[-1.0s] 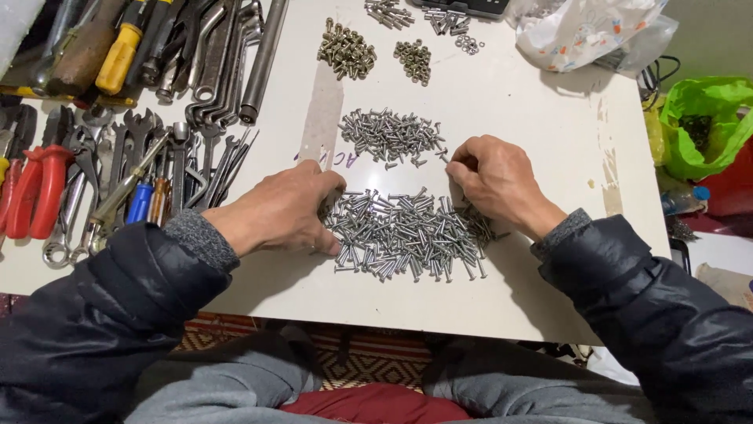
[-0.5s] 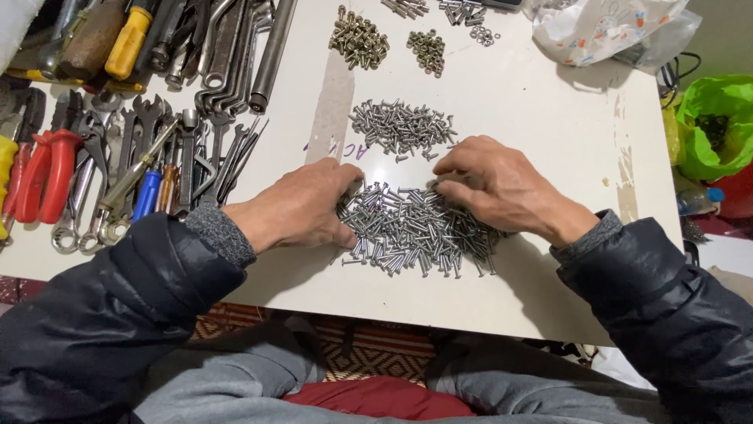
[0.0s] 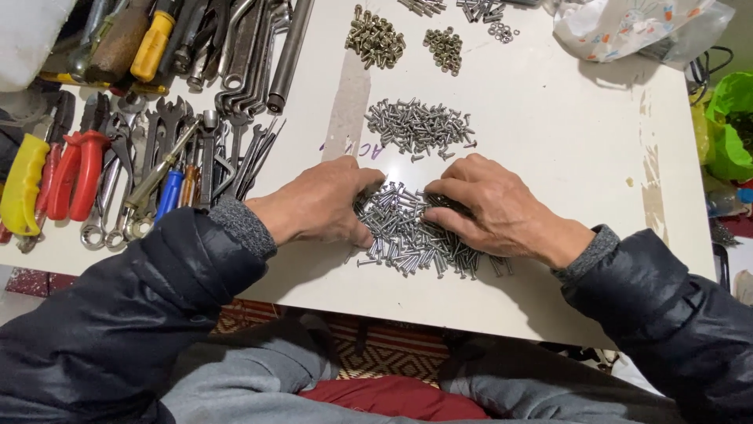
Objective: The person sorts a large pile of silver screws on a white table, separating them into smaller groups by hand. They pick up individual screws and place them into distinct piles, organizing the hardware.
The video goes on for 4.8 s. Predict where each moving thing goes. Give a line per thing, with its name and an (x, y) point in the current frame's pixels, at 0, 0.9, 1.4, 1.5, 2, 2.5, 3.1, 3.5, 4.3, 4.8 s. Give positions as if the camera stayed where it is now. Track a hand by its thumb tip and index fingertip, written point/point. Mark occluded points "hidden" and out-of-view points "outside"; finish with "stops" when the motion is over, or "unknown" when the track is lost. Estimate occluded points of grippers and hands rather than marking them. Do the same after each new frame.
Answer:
large pile of long silver screws: (420, 228) (427, 233) (425, 231) (424, 231) (422, 233) (444, 234) (471, 232) (473, 230) (472, 232) (478, 230)
left hand: (368, 241)/(378, 182) (384, 243)/(398, 185) (354, 255)/(373, 188) (343, 262)/(373, 182) (367, 265)/(366, 220) (400, 261)/(401, 214) (422, 258)/(422, 209) (403, 263)/(388, 238) (400, 204)/(396, 206) (414, 212)/(409, 211)
right hand: (426, 209)/(427, 193) (429, 202)/(423, 191) (434, 283)/(427, 198) (436, 295)/(427, 201) (419, 305)/(408, 207) (430, 282)/(429, 208) (500, 300)/(506, 196) (497, 300)/(503, 200) (460, 163)/(458, 161) (513, 206)/(512, 194)

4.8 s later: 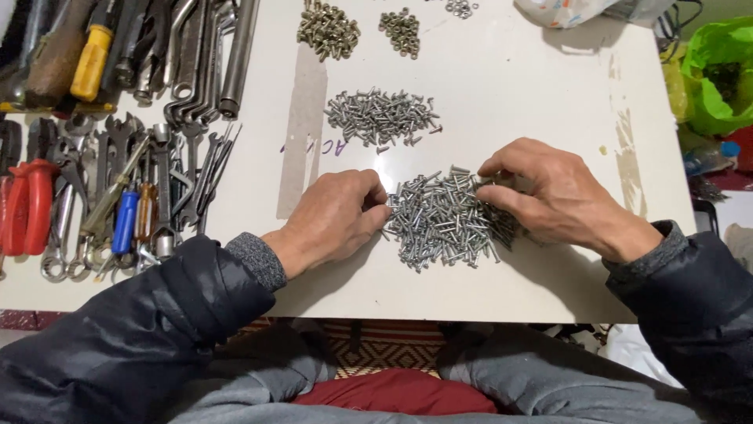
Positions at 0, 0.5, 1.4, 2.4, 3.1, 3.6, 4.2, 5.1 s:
left hand: (382, 207)/(378, 206) (394, 210)/(385, 204) (385, 201)/(384, 192) (339, 142)/(339, 139) (356, 86)/(387, 137) (435, 135)/(451, 179) (357, 128)/(388, 150) (339, 145)/(388, 137)
right hand: (481, 190)/(481, 177) (469, 240)/(465, 172) (418, 239)/(411, 193) (445, 107)/(445, 99) (411, 119)/(393, 97) (390, 210)/(405, 165) (431, 209)/(422, 177) (440, 180)/(434, 183)

